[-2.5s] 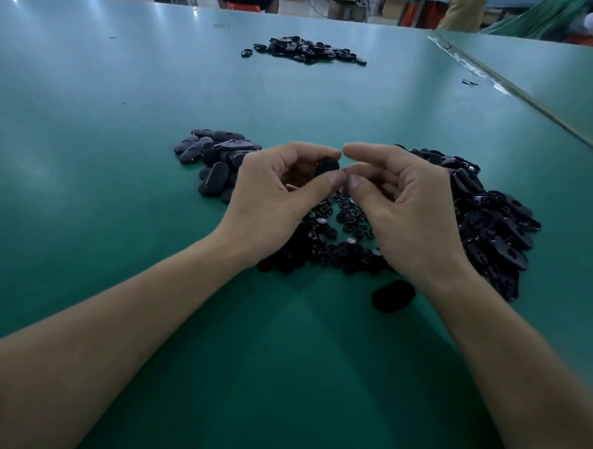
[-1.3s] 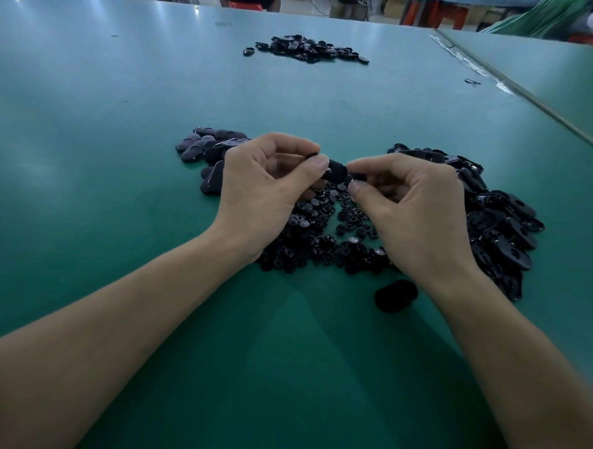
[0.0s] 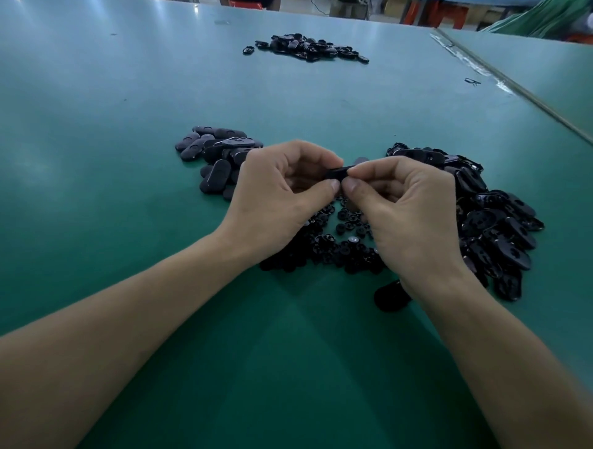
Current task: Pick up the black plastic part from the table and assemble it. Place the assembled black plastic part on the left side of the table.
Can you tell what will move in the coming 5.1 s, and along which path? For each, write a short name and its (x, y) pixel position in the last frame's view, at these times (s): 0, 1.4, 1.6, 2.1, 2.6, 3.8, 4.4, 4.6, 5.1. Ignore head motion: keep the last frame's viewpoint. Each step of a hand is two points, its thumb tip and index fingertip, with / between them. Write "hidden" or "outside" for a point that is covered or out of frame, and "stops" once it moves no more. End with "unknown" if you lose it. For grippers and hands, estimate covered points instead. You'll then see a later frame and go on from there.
black oval plastic shell: (339, 173) (336, 180) (336, 179) (328, 169) (246, 132) hidden hidden hidden hidden
black oval plastic shell: hidden hidden hidden hidden hidden (351, 177) (342, 174) (332, 163) (328, 168)
left hand: (336, 187)/(341, 167) (338, 191)/(339, 172) (338, 191)/(338, 172) (324, 172)/(323, 160) (275, 145)/(241, 127) (342, 185)/(342, 166) (329, 170)/(336, 154) (320, 163)/(328, 149) (318, 168)/(325, 155)
right hand: (343, 179)/(348, 176) (347, 185)/(349, 180) (348, 183)/(349, 178) (391, 168)/(375, 157) (402, 199)/(417, 192) (354, 177)/(363, 161) (360, 175)/(359, 163) (335, 206)/(337, 193) (335, 210)/(337, 209)

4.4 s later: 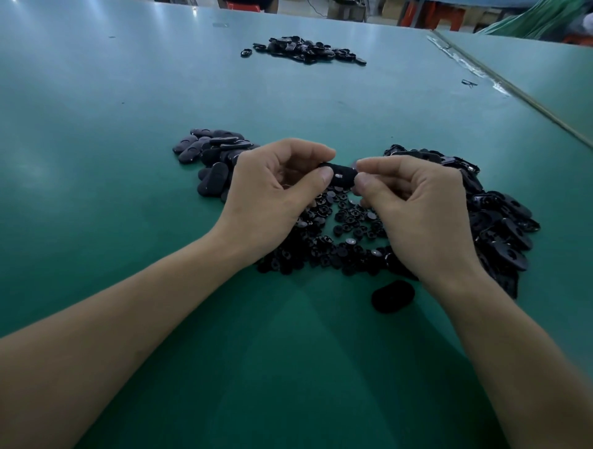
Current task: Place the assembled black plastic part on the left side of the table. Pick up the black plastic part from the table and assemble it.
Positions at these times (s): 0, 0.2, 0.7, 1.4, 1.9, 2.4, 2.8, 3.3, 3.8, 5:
black oval plastic shell: (339, 175) (329, 164) (325, 170) (330, 180) (333, 178) (333, 176) (334, 176) (318, 167) (332, 175) (316, 168)
small black plastic button: hidden hidden (333, 214) (350, 184) hidden hidden hidden hidden hidden hidden
left hand: (326, 171)/(333, 156) (317, 164)/(325, 151) (315, 169)/(322, 156) (321, 179)/(328, 166) (330, 180)/(337, 164) (334, 182)/(342, 165) (331, 182)/(341, 165) (329, 176)/(331, 157) (331, 183)/(330, 159) (315, 171)/(317, 157)
right hand: (357, 176)/(356, 165) (333, 207)/(335, 194) (333, 211)/(334, 210) (356, 183)/(345, 174) (345, 178)/(344, 170) (342, 183)/(346, 180) (343, 182)/(345, 175) (338, 182)/(331, 159) (339, 183)/(341, 166) (371, 173)/(367, 156)

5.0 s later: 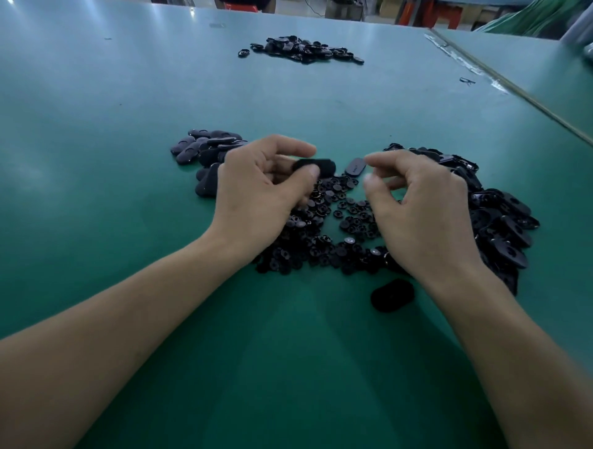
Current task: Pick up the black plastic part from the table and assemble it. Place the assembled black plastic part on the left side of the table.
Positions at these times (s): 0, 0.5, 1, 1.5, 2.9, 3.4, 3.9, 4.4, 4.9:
black oval plastic shell: (314, 168) (244, 139) hidden hidden hidden hidden hidden hidden hidden
black oval plastic shell: hidden hidden hidden (378, 188) (324, 167) (316, 173) (323, 176) (334, 176) (333, 177)
small black plastic button: hidden hidden hidden hidden hidden (335, 211) (344, 185) hidden hidden
left hand: (313, 170)/(315, 156) (270, 152)/(247, 131) (277, 155)/(247, 121) (317, 166)/(317, 158) (337, 173)/(332, 159) (330, 166)/(323, 148) (324, 161)/(318, 148) (325, 176)/(328, 157) (332, 186)/(335, 167)
right hand: (369, 171)/(365, 155) (402, 195)/(404, 192) (409, 193)/(408, 197) (380, 160)/(379, 165) (339, 196)/(340, 192) (339, 211)/(333, 203) (349, 184)/(340, 185) (349, 175)/(347, 170) (340, 185)/(340, 180)

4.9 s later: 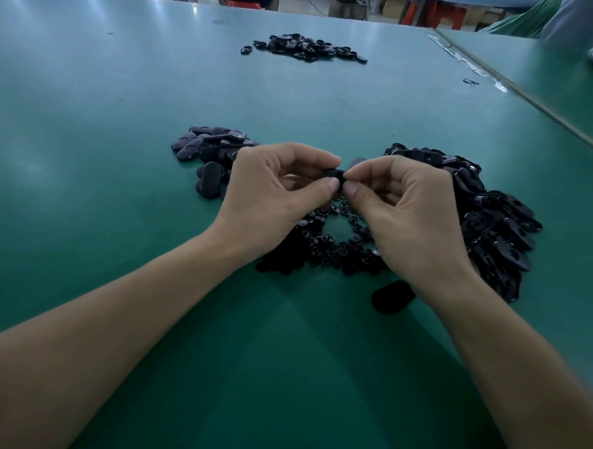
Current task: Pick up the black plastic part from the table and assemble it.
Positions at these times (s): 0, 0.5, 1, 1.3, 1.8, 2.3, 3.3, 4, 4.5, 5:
left hand: (334, 185)/(338, 165) (331, 185)/(332, 163) (334, 185)/(333, 164) (335, 184)/(329, 164) (333, 184)/(338, 166) (324, 173)/(326, 159) (335, 183)/(340, 165) (327, 179)/(334, 163) (327, 179)/(336, 167) (338, 191)/(347, 177)
right hand: (343, 185)/(343, 179) (343, 184)/(331, 171) (344, 182)/(344, 160) (345, 183)/(341, 171) (342, 182)/(341, 177) (358, 166)/(356, 153) (350, 180)/(370, 167) (353, 178)/(378, 162) (350, 180)/(377, 164) (346, 185)/(372, 177)

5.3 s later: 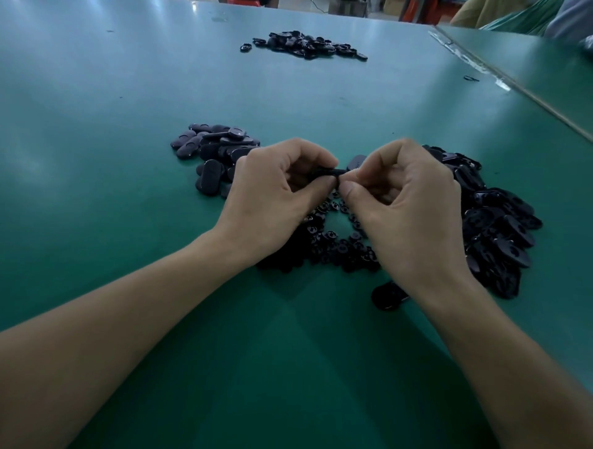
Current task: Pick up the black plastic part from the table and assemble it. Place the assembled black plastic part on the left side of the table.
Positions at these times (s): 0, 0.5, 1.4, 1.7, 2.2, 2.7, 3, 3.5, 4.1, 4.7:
black oval plastic shell: (329, 172) (337, 175) (335, 180) (285, 138) hidden hidden hidden hidden hidden hidden
black oval plastic shell: hidden hidden hidden hidden hidden (408, 169) (353, 177) (343, 172) (322, 171) (327, 165)
left hand: (331, 181)/(336, 164) (336, 186)/(335, 164) (330, 182)/(328, 170) (284, 146)/(284, 129) (276, 148)/(238, 139) (332, 172)/(334, 166) (336, 166)/(340, 171) (329, 176)/(334, 159) (338, 170)/(335, 155) (321, 155)/(316, 150)
right hand: (341, 181)/(356, 176) (342, 182)/(344, 169) (360, 173)/(352, 164) (410, 189)/(409, 174) (407, 193)/(409, 196) (418, 137)/(411, 152) (350, 174)/(345, 159) (352, 174)/(355, 161) (351, 191)/(349, 179) (354, 184)/(353, 191)

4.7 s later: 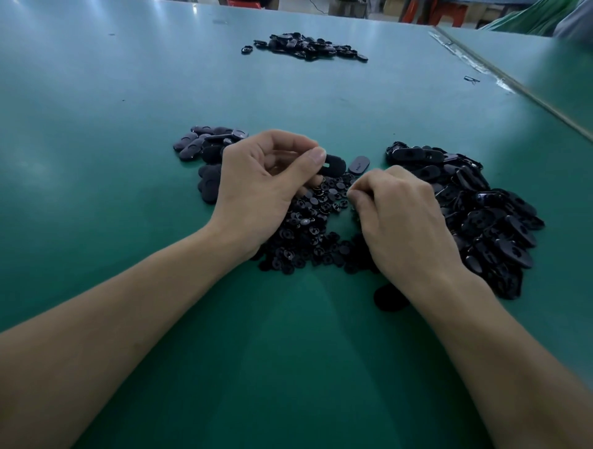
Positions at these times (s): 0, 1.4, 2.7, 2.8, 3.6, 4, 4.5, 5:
black oval plastic shell: (328, 166) (338, 175) (333, 178) (333, 178) (261, 129) hidden hidden hidden
left hand: (322, 156)/(317, 151) (334, 187)/(341, 168) (335, 192)/(335, 170) (335, 193)/(335, 172) (287, 147)/(254, 127) (296, 148)/(235, 129) (320, 164)/(321, 156) (321, 168)/(324, 163)
right hand: (355, 185)/(353, 192) (346, 179)/(347, 174) (345, 182)/(346, 180) (343, 183)/(345, 181) (403, 185)/(409, 161) (394, 182)/(405, 164) (402, 186)/(414, 164) (407, 187)/(404, 165)

